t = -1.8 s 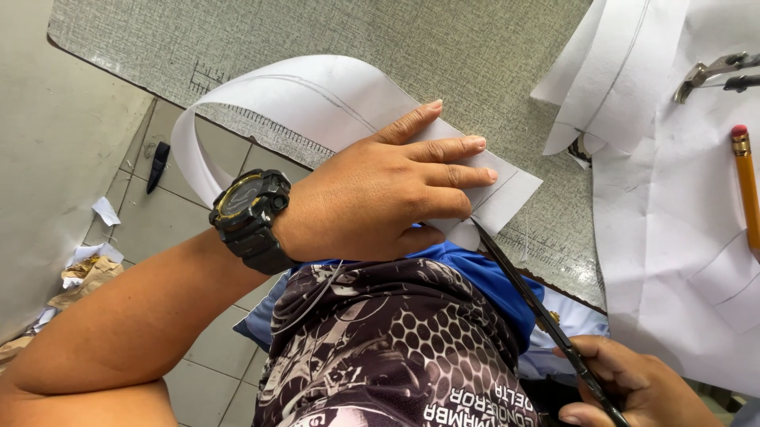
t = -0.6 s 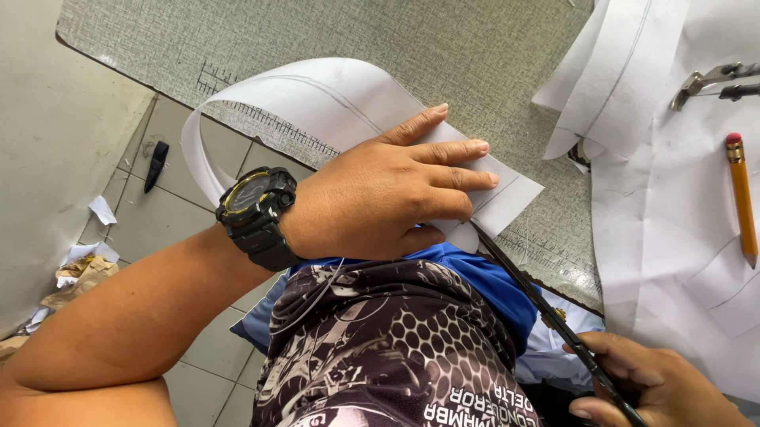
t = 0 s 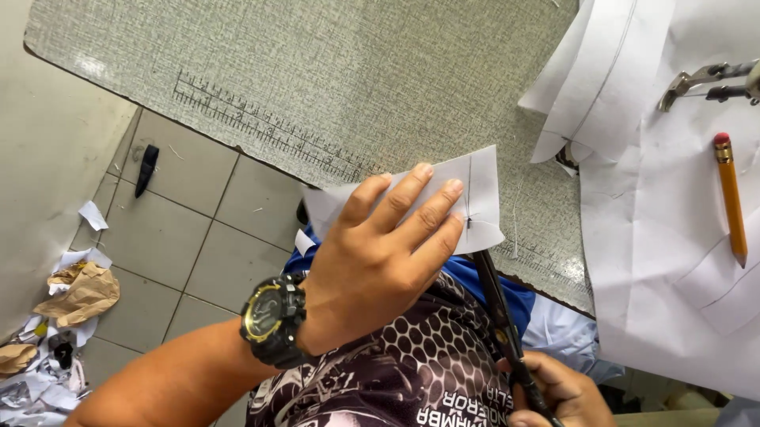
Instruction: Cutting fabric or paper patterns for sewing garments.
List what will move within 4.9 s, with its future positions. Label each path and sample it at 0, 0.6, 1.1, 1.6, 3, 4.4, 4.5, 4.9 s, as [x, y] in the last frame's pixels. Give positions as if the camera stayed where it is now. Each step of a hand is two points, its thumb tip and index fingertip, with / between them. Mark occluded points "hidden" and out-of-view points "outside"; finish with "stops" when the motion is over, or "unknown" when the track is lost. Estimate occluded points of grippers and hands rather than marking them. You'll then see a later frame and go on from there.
white pattern strip with pencil lines: [457, 196] [450, 192] [445, 186] [449, 189] [444, 202] [364, 125] [375, 104] [426, 83]
black tailor's scissors: [507, 338] [507, 330] [504, 326] [506, 330] [504, 309] [500, 322] [488, 321] [498, 317]
left hand: [444, 240]/[456, 214] [454, 252]/[458, 223] [457, 247]/[462, 228] [458, 248]/[463, 234] [462, 268]/[470, 249] [419, 28]/outside outside [444, 7]/outside
right hand: [512, 419]/[504, 365] [513, 409]/[501, 359] [500, 406]/[500, 353] [498, 414]/[503, 358] [484, 387]/[494, 338] [534, 391]/[521, 341] [528, 391]/[508, 345] [493, 406]/[498, 348]

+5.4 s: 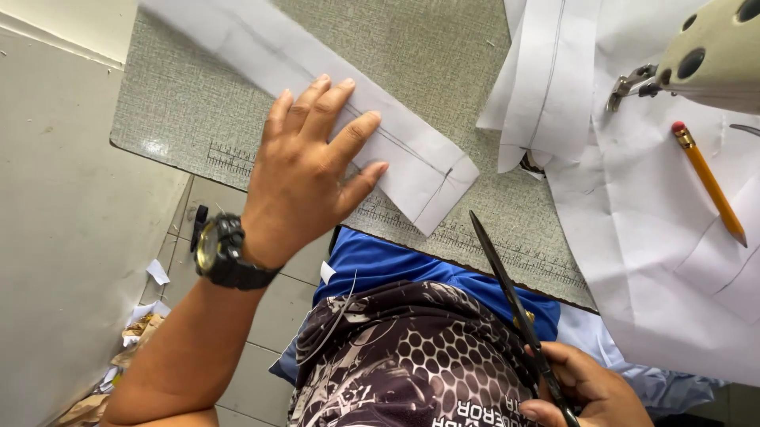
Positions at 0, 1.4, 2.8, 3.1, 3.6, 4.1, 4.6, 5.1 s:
white pattern strip with pencil lines: [344, 107] [416, 192] [418, 195] [422, 200] [427, 210] stops
black tailor's scissors: [524, 323] [503, 328] [504, 326] [502, 320] [503, 312] stops
left hand: [386, 162]/[373, 112] [425, 228]/[410, 186] [423, 230]/[408, 187] [424, 235]/[411, 193] [426, 241]/[413, 199] stops
right hand: [526, 414]/[528, 353] [492, 416]/[499, 357] [492, 410]/[502, 358] [492, 406]/[499, 352] [497, 401]/[500, 349] [502, 401]/[506, 348] [508, 404]/[511, 350] [499, 406]/[505, 353]

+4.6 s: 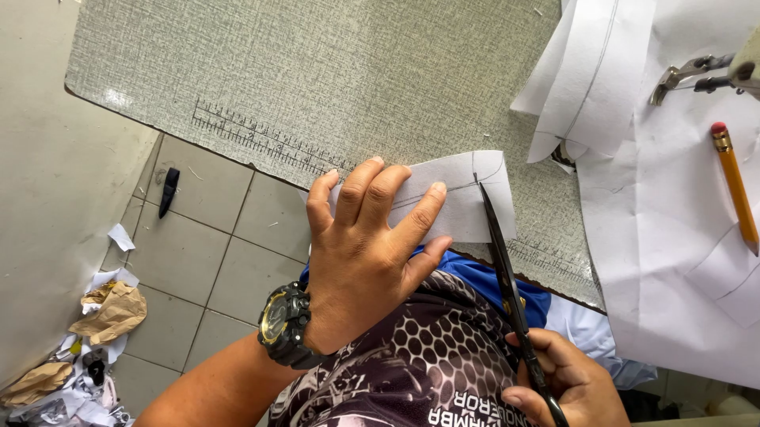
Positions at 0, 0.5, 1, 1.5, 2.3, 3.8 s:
white pattern strip with pencil lines: [454, 199] [451, 200] [449, 196] [449, 195] [451, 197] [555, 287]
black tailor's scissors: [514, 306] [513, 307] [519, 323] [514, 323] [510, 311] [542, 318]
left hand: [448, 235]/[439, 187] [448, 234]/[439, 186] [448, 233]/[436, 184] [448, 231]/[437, 184] [449, 232]/[439, 185] [524, 265]/[521, 257]
right hand: [510, 396]/[514, 341] [502, 398]/[509, 343] [513, 418]/[515, 354] [503, 410]/[507, 352] [501, 398]/[507, 346] [545, 371]/[526, 347]

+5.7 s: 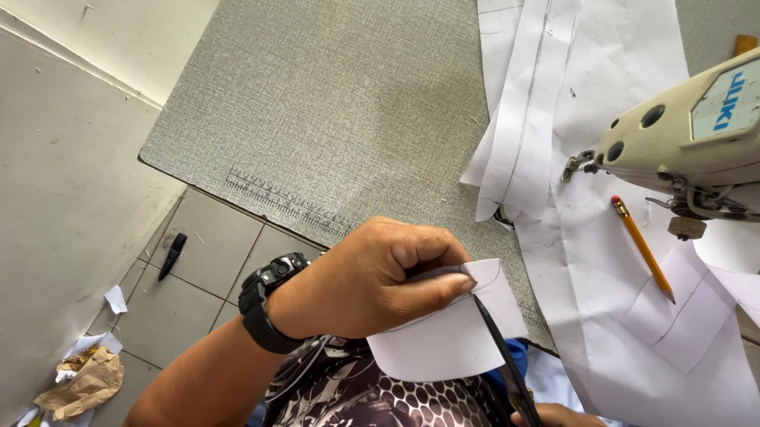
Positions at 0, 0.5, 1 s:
white pattern strip with pencil lines: [445, 330] [445, 332] [485, 319]

